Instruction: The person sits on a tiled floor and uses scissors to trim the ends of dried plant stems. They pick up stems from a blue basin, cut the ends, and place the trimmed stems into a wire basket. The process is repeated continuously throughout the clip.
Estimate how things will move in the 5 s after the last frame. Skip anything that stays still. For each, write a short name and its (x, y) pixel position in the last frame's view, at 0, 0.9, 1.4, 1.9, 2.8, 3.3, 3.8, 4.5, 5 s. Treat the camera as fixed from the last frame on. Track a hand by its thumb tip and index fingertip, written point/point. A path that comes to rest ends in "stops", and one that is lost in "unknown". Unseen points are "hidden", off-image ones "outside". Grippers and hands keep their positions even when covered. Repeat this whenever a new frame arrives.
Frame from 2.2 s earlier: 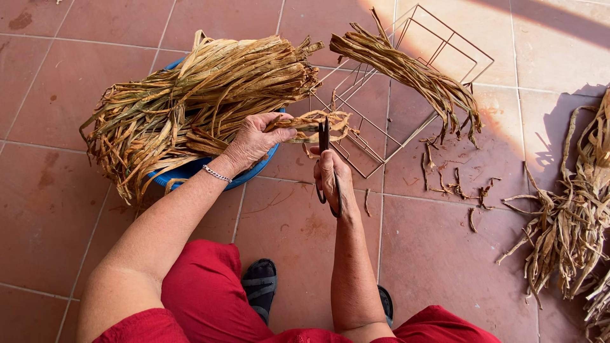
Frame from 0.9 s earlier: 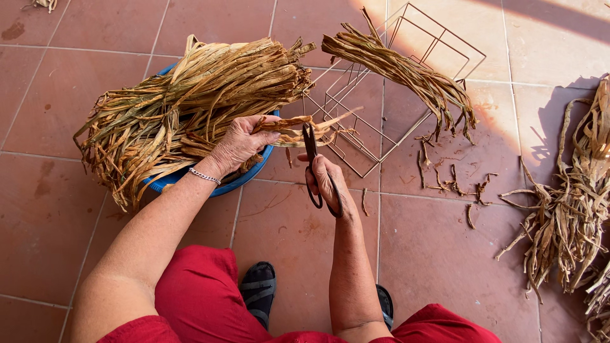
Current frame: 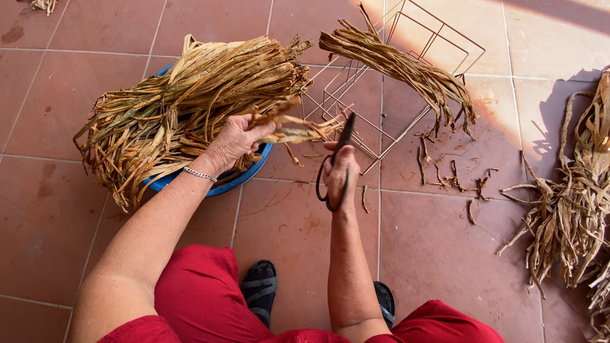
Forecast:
black metal scissors: (339, 157) (325, 161) (339, 160) (352, 157) (347, 155) (351, 156) (357, 154) (350, 162) (305, 184)
bunch of dried stems: (259, 124) (252, 125) (254, 126) (263, 131) (249, 128) (266, 138) (260, 136) (238, 118) (236, 123)
left hand: (274, 127)/(275, 130) (265, 131)/(273, 129) (264, 130)/(273, 125) (274, 137)/(279, 137) (260, 137)/(266, 135) (275, 148)/(282, 147) (269, 147)/(278, 143) (249, 119)/(255, 113) (254, 125)/(256, 122)
right hand: (348, 150)/(326, 147) (341, 146)/(312, 158) (352, 149)/(325, 153) (367, 151)/(341, 142) (354, 149)/(334, 146) (374, 146)/(338, 152) (377, 149)/(343, 140) (377, 153)/(334, 154) (324, 163)/(290, 182)

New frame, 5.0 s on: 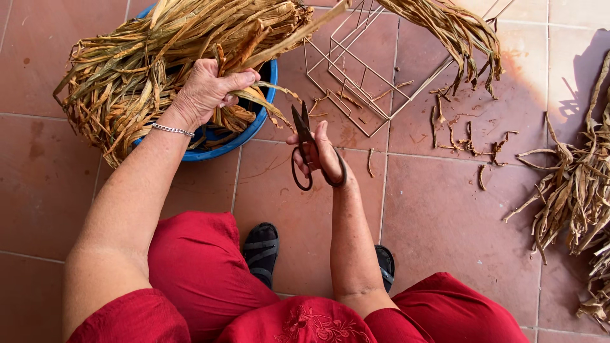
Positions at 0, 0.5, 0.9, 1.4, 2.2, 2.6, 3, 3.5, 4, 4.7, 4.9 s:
black metal scissors: (308, 146) (311, 134) (318, 141) (296, 155) (297, 148) (282, 149) (273, 142) (274, 140) (270, 150) (268, 144) (274, 140)
bunch of dried stems: (231, 76) (231, 79) (217, 64) (223, 68) (215, 62) (220, 74) (206, 81) (187, 78) (177, 77) stops
left hand: (251, 78)/(253, 75) (249, 88)/(253, 83) (240, 65)/(240, 66) (245, 68)/(248, 62) (235, 64)/(241, 60) (238, 81)/(244, 79) (223, 89)/(229, 86) (205, 86)/(207, 79) (195, 84)/(197, 74) (194, 88)/(197, 77) (193, 89)/(197, 79)
right hand: (329, 123)/(291, 143) (327, 116)/(298, 135) (341, 118)/(298, 134) (314, 131)/(280, 147) (316, 129)/(283, 141) (302, 127)/(265, 142) (288, 123)/(262, 132) (285, 121)/(262, 134) (282, 132)/(256, 152) (280, 122)/(254, 142) (285, 120)/(261, 140)

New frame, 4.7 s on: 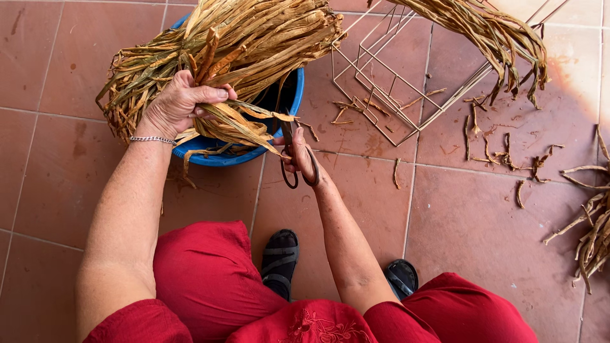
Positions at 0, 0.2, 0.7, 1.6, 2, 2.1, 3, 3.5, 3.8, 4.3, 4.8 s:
black metal scissors: (292, 149) (298, 145) (328, 150) (333, 150) (327, 156) (327, 156) (321, 157) (337, 149) (339, 142) (351, 159) (358, 168)
bunch of dried stems: (206, 88) (207, 87) (228, 72) outside outside outside (440, 12) hidden hidden hidden hidden
left hand: (222, 95)/(225, 84) (222, 96)/(225, 86) (246, 95)/(246, 43) (403, 161)/(421, 159) outside outside (407, 90)/(431, 80) (245, 52)/(251, 51) (239, 58)/(233, 46) (275, 60)/(263, 42) (270, 44)/(249, 18)
right hand: (304, 127)/(278, 146) (309, 125)/(285, 144) (341, 128)/(316, 138) (346, 127)/(321, 134) (337, 133)/(314, 140) (337, 135)/(315, 144) (323, 135)/(309, 145) (324, 135)/(329, 143) (323, 134)/(327, 136) (335, 152)/(340, 151) (344, 160)/(348, 160)

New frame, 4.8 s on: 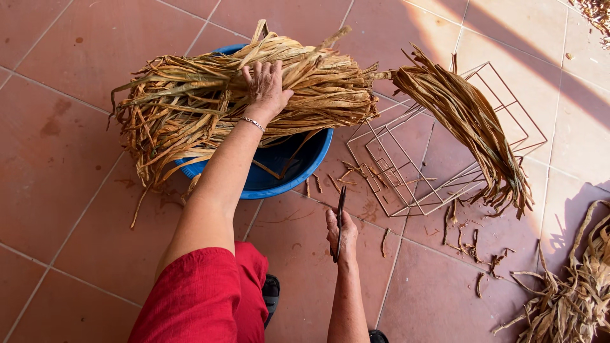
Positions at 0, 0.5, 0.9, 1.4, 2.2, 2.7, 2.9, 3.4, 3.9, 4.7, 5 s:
black metal scissors: (339, 222) (334, 211) (338, 191) (342, 197) (370, 191) (413, 205) (410, 206) (341, 197) (365, 209) (362, 197) (347, 201)
bunch of dried stems: (278, 74) (276, 81) (309, 164) (307, 181) (305, 177) (304, 183) (301, 168) (296, 177) (298, 181) (294, 139) (291, 135)
left hand: (295, 89)/(283, 62) (298, 81)/(292, 68) (324, 168)/(330, 154) (327, 199)/(325, 182) (337, 182)/(337, 173) (324, 195)/(332, 174) (326, 181)/(332, 156) (315, 193)/(340, 154) (321, 215)/(339, 198) (288, 77)/(290, 81) (301, 78)/(300, 80)
right hand: (328, 211)/(331, 211) (327, 199)/(327, 196) (353, 185)/(346, 169) (337, 185)/(341, 174) (353, 181)/(370, 174) (392, 186)/(409, 191) (399, 184)/(407, 189) (340, 178)/(343, 175) (357, 183)/(357, 182) (340, 213)/(349, 189) (331, 215)/(336, 188)

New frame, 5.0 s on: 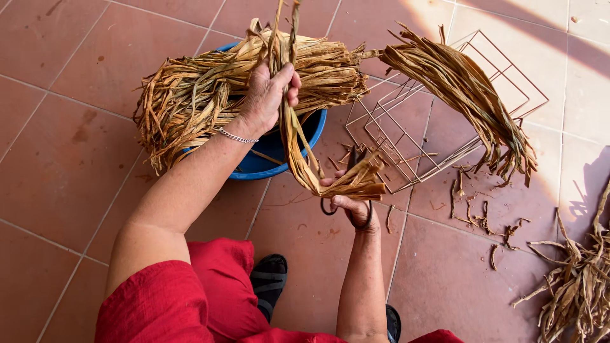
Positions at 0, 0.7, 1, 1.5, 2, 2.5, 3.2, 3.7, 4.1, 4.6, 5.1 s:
black metal scissors: (352, 186) (383, 198) (346, 174) (338, 172) (334, 171) (347, 174) (367, 170) (379, 172) (355, 168) (370, 171) (351, 173)
bunch of dried stems: (290, 124) (295, 118) (299, 127) (306, 134) (305, 130) (302, 131) (297, 141) (294, 133) (291, 128) (289, 128) (284, 123)
left hand: (294, 69)/(293, 70) (315, 114)/(320, 107) (318, 125)/(319, 110) (323, 135)/(327, 117) (320, 134)/(329, 109) (317, 136)/(328, 109) (328, 146)/(325, 141) (320, 130)/(323, 128) (316, 135)/(317, 128) (314, 137)/(316, 129) (309, 125)/(311, 123)
right hand: (336, 200)/(340, 174) (377, 180)/(376, 190) (354, 175)/(336, 163) (338, 169)/(326, 163) (335, 169)/(321, 158) (355, 169)/(332, 163) (380, 173)/(351, 150) (393, 171)/(364, 154) (361, 170)/(341, 156) (386, 168)/(354, 161) (374, 168)/(335, 160)

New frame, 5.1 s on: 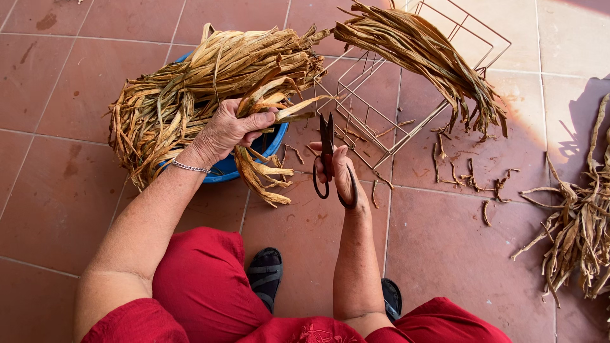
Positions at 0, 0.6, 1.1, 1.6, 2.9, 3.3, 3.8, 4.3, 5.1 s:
black metal scissors: (328, 157) (337, 156) (298, 167) (297, 165) (308, 163) (331, 153) stops
bunch of dried stems: (248, 120) (250, 126) (244, 127) (249, 129) (257, 143) (256, 140) (249, 129) (252, 134) (252, 133)
left hand: (272, 118)/(276, 115) (274, 136)/(280, 127) (275, 130)/(277, 113) (273, 110)/(282, 106) (287, 140)/(291, 126) (290, 134)/(293, 126) (271, 112)/(281, 111) (278, 132)/(287, 129) (278, 131)/(287, 122)
right hand: (346, 147)/(313, 148) (349, 145)/(322, 147) (320, 158)/(280, 162) (316, 150)/(278, 163) (318, 152)/(291, 159) (351, 144)/(314, 147) (351, 145)/(310, 151) (347, 141)/(310, 146) (345, 146)/(311, 142)

